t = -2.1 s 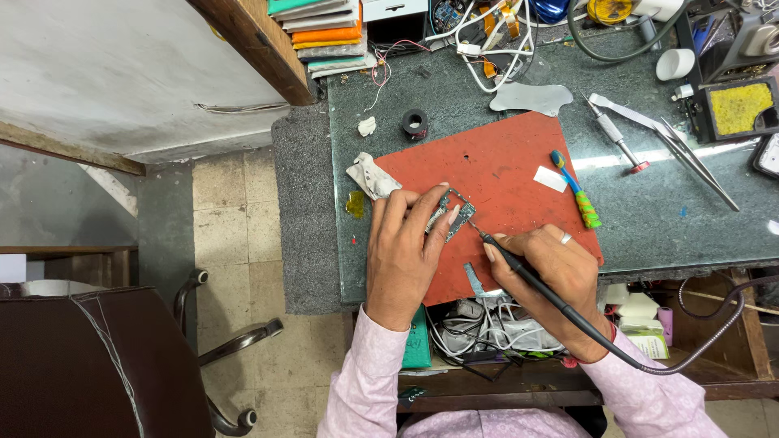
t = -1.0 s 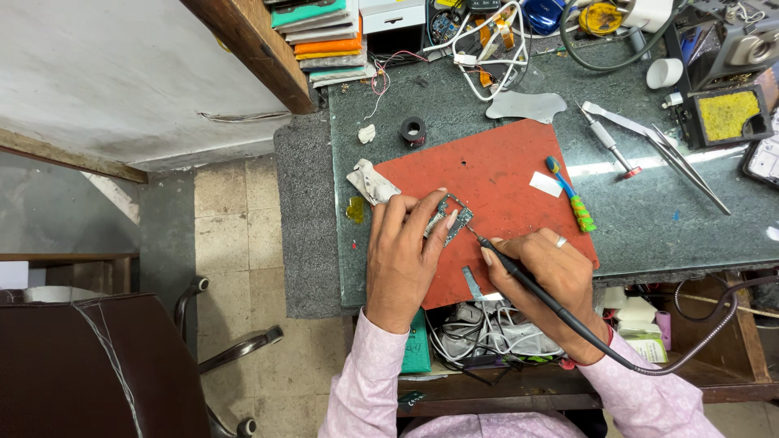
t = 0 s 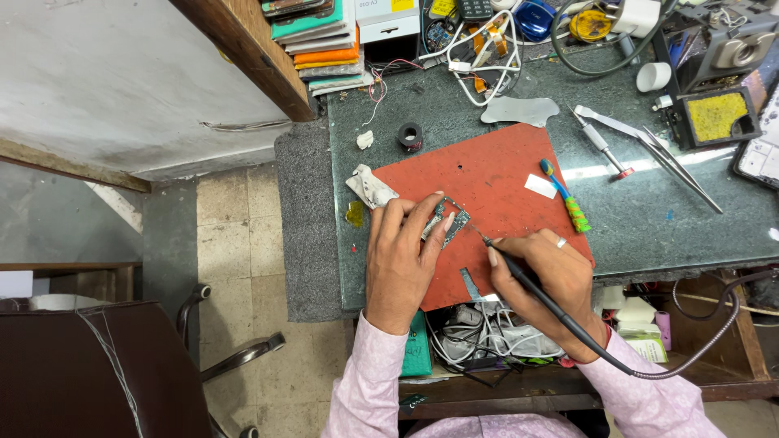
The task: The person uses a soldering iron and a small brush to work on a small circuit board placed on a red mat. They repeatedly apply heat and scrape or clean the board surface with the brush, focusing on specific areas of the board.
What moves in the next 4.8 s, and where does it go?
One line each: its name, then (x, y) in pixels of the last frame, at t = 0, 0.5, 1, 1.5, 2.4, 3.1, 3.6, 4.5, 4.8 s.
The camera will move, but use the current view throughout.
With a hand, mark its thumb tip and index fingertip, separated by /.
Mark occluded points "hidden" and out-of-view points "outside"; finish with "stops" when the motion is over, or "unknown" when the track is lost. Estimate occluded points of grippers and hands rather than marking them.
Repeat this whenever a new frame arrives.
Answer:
black soldering iron: (536, 290) (661, 170) outside (760, 53) stops
blue and green toothbrush: (565, 196) (565, 196) (565, 196) (565, 196) (538, 201) (537, 210) (521, 226) (509, 237) (502, 209)
small circuit board: (448, 220) (448, 221) (446, 220) (447, 221) (458, 213) (483, 209) stops
left hand: (450, 223)/(439, 194) (450, 223)/(438, 195) (450, 222)/(438, 195) (445, 221)/(439, 194) (476, 238)/(475, 202) (482, 238)/(464, 175) (487, 237)/(468, 174) stops
right hand: (493, 251)/(501, 245) outside (762, 69)/(767, 54) (558, 199)/(585, 172) (525, 199)/(524, 182) (527, 206)/(531, 190) (514, 222)/(515, 205) (508, 256)/(501, 220) (503, 230)/(495, 197)

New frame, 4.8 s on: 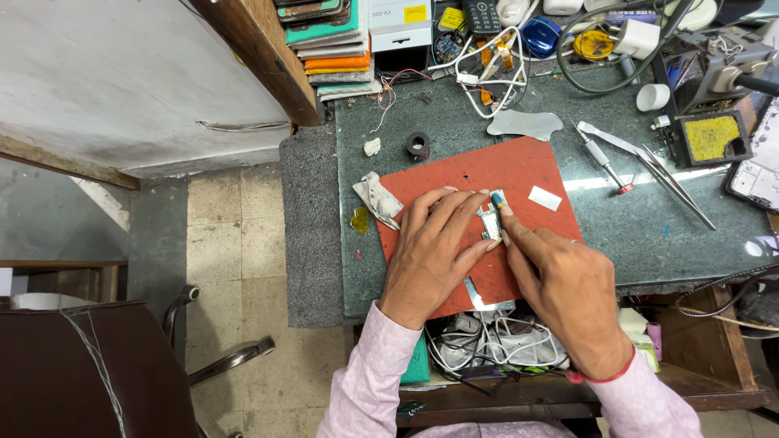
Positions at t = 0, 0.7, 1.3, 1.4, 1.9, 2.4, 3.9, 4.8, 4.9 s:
blue and green toothbrush: (510, 223) (514, 238) (516, 234) (521, 241) (520, 235) (521, 240) (514, 244) (514, 239) (511, 227)
right hand: (510, 244)/(503, 211) (515, 257)/(507, 222) (512, 250)/(508, 220) (517, 256)/(512, 226) (516, 250)/(512, 220) (515, 255)/(511, 221) (515, 263)/(508, 232) (515, 256)/(509, 226) (510, 245)/(504, 215)

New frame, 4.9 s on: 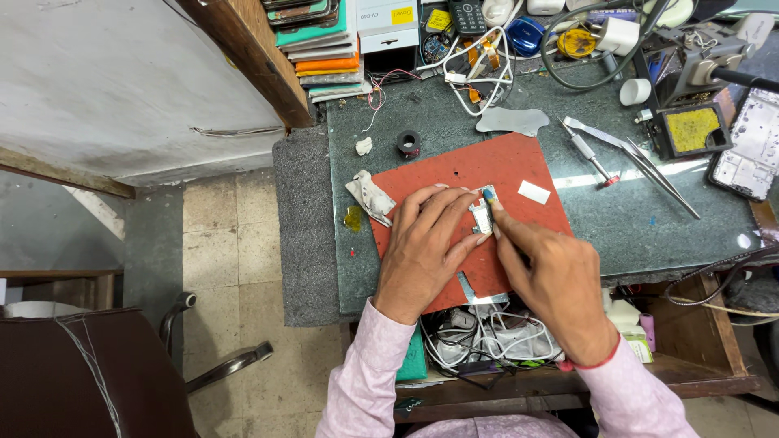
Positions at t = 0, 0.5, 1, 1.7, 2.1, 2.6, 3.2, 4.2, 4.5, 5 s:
blue and green toothbrush: (502, 220) (508, 238) (509, 243) (507, 243) (504, 231) (503, 219) (503, 224) (506, 229) (504, 232) (503, 222)
right hand: (501, 238)/(494, 209) (507, 259)/(501, 225) (509, 261)/(501, 230) (506, 264)/(498, 231) (503, 251)/(496, 219) (500, 237)/(494, 205) (502, 244)/(496, 212) (503, 249)/(497, 215) (501, 251)/(497, 218) (498, 240)/(496, 210)

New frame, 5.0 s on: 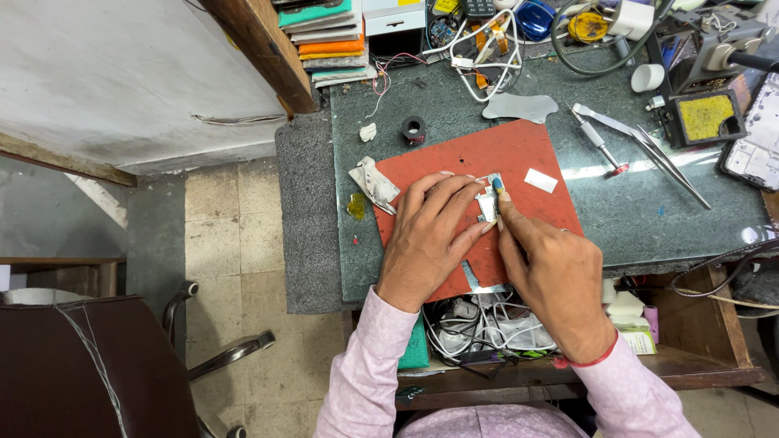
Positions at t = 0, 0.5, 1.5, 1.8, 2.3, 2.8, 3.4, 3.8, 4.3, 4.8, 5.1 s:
blue and green toothbrush: (509, 212) (511, 211) (509, 228) (506, 215) (510, 208) (511, 215) (510, 212) (516, 231) (514, 232) (512, 231) (506, 210)
right hand: (504, 229)/(502, 199) (509, 232)/(503, 199) (506, 248)/(500, 216) (505, 233)/(499, 201) (504, 226)/(501, 194) (508, 233)/(503, 201) (507, 230)/(501, 198) (511, 252)/(506, 215) (509, 251)/(505, 219) (510, 250)/(505, 219) (504, 229)/(500, 199)

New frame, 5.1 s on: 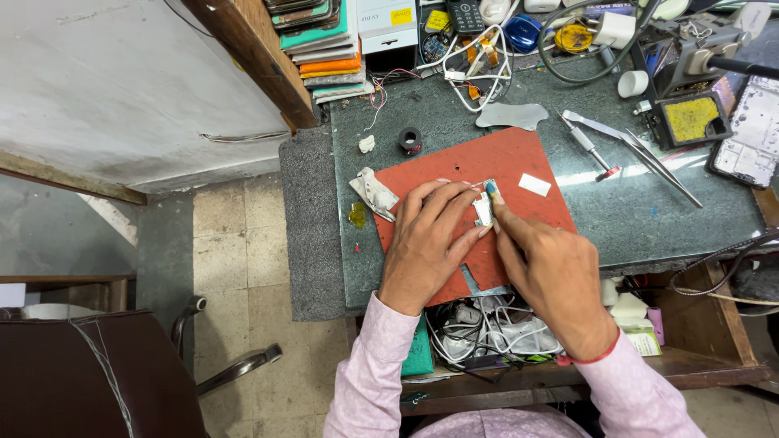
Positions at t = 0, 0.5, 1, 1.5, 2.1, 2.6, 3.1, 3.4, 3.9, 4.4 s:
blue and green toothbrush: (503, 214) (505, 227) (506, 234) (507, 235) (511, 237) (510, 236) (511, 226) (510, 221) (513, 225) (514, 229)
right hand: (501, 233)/(496, 204) (504, 247)/(497, 216) (506, 257)/(499, 224) (507, 255)/(500, 222) (509, 255)/(503, 224) (508, 257)/(502, 224) (507, 246)/(500, 213) (508, 239)/(501, 206) (510, 244)/(505, 211) (511, 248)/(505, 216)

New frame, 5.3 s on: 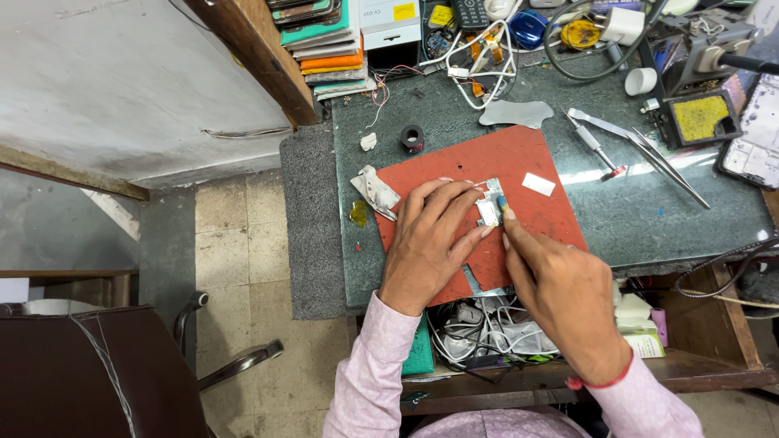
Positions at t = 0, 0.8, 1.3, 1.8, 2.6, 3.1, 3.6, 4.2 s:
blue and green toothbrush: (514, 227) (509, 217) (511, 219) (512, 220) (509, 213) stops
right hand: (508, 246)/(503, 212) (508, 237)/(502, 204) (509, 238)/(504, 204) (509, 240)/(504, 208) (506, 232)/(503, 203) (505, 229)/(500, 196) (507, 230)/(504, 201) (506, 230)/(502, 203)

